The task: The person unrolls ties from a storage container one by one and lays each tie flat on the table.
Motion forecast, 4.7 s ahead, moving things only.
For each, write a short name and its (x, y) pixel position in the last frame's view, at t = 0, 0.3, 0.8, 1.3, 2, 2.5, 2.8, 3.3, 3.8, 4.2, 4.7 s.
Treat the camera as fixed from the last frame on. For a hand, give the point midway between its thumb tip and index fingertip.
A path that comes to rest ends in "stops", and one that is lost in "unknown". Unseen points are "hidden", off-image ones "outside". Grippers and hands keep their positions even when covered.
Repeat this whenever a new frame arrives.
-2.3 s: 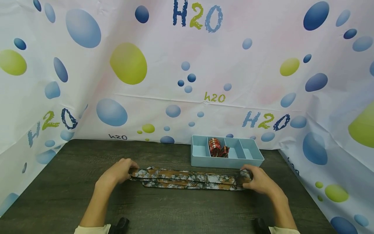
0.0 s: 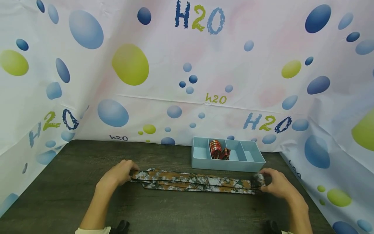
right hand: (259, 182) (262, 185) (259, 186) (268, 180) (279, 182) (279, 183) (280, 184) (280, 184) (274, 178) (267, 169) (259, 161)

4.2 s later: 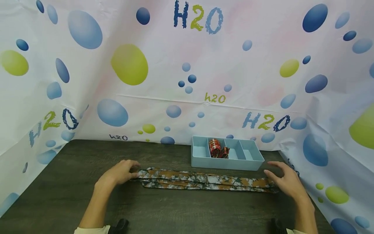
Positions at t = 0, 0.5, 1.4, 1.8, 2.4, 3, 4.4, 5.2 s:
left hand: (139, 172) (139, 173) (142, 171) (155, 162) (163, 162) (168, 164) (200, 152) (210, 148)
right hand: (266, 167) (258, 160) (257, 157) stops

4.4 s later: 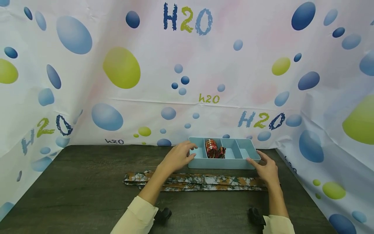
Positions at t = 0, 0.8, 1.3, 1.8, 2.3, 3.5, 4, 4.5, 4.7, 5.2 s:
left hand: (197, 153) (206, 148) (212, 146) (216, 147) (219, 147) (222, 153) (220, 154) (221, 155) (220, 156) (219, 152)

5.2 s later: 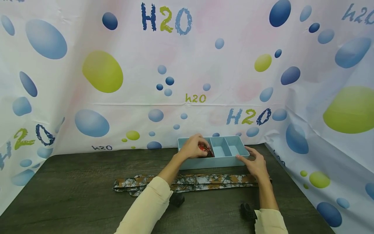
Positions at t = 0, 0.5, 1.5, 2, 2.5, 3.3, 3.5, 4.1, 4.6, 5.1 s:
red multicolored plaid tie: (204, 149) (200, 145) (194, 152) (191, 160) (188, 162) (186, 174) (186, 174) (186, 176) (183, 187) (181, 196)
left hand: (208, 151) (202, 141) (194, 150) (191, 157) (188, 160) (186, 172) (186, 175) (186, 176) (184, 185) (184, 194)
right hand: (242, 152) (242, 152) (242, 152) (242, 152) (241, 152) (242, 152) (242, 152) (242, 152) (242, 151) (236, 148)

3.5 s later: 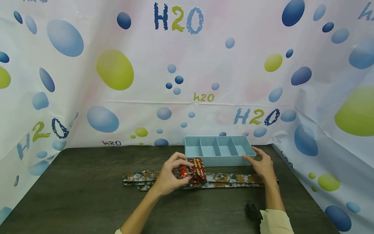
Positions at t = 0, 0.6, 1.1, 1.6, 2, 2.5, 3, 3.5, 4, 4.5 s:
red multicolored plaid tie: (193, 172) (193, 173) (189, 184) (188, 192) (188, 193) (189, 191) (191, 190) (192, 191) stops
left hand: (192, 172) (193, 173) (191, 182) (190, 190) (190, 191) (191, 192) (191, 188) stops
right hand: (249, 152) (249, 152) (248, 151) (243, 147) (211, 168) (189, 190) (192, 189) (197, 190) (201, 192) (202, 193)

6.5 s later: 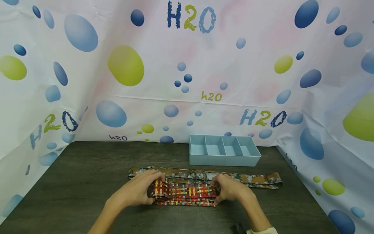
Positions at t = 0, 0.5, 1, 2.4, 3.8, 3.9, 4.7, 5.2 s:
red multicolored plaid tie: (189, 194) (188, 194) (187, 194) (183, 194) (179, 194) stops
left hand: (160, 194) (160, 195) (160, 195) (145, 187) (135, 195) (135, 195) (135, 195) (138, 194)

